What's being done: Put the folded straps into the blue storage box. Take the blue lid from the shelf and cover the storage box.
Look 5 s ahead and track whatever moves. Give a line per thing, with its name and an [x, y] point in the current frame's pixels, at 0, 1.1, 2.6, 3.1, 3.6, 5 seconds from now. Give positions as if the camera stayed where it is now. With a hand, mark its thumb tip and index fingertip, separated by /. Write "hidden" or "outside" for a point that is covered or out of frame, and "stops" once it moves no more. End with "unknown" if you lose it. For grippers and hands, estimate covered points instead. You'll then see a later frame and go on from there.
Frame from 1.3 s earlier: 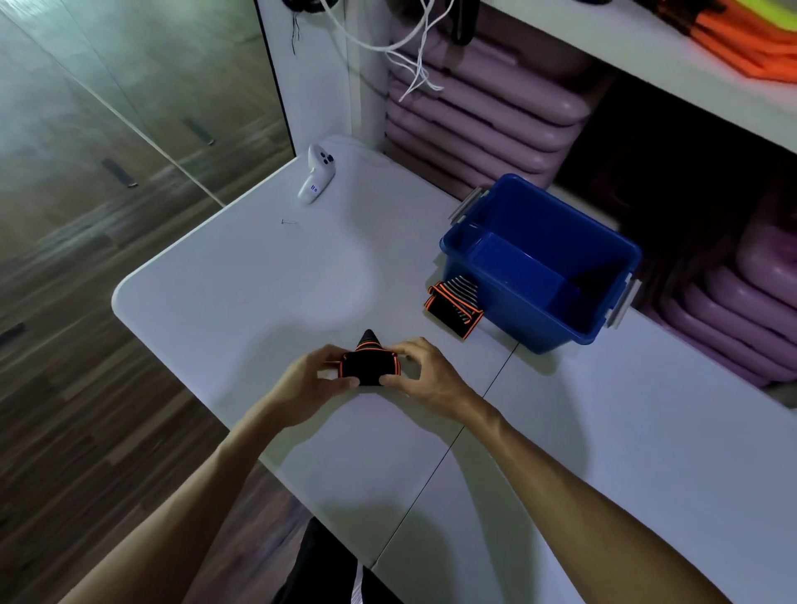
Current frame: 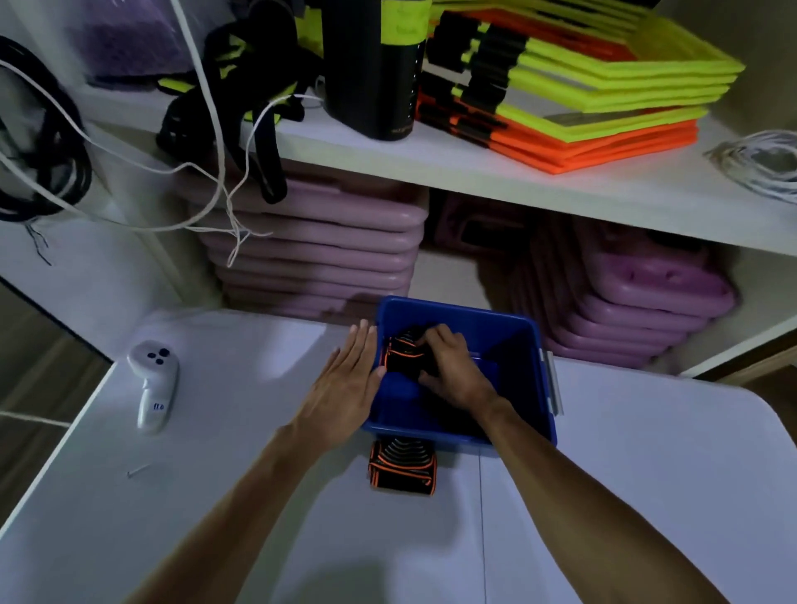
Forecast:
black strap with orange stripes: [403, 465] [408, 470] [460, 356] [476, 356] [529, 381] hidden
left hand: [382, 368]/[368, 326] [377, 501]/[387, 453] [418, 366]/[410, 321] [432, 359]/[415, 311] [596, 185]/[567, 123] unknown
right hand: [423, 376]/[420, 343] [419, 515]/[434, 443] [477, 367]/[464, 340] [467, 350]/[483, 308] [642, 200]/[665, 154] unknown

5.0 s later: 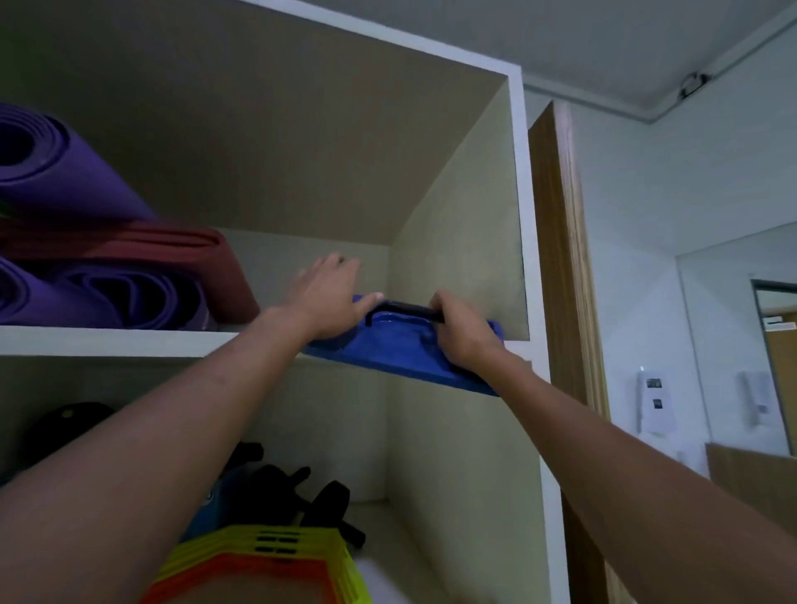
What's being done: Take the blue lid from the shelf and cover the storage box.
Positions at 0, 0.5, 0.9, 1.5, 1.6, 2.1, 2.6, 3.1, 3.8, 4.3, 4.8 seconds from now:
blue lid with black handle: [401, 345] outside outside outside outside outside outside outside outside outside outside
left hand: [385, 296]/[362, 265] [242, 588]/[254, 509] outside outside outside outside outside outside outside outside outside
right hand: [441, 323]/[436, 321] [331, 564]/[326, 511] outside outside outside outside outside outside outside outside outside

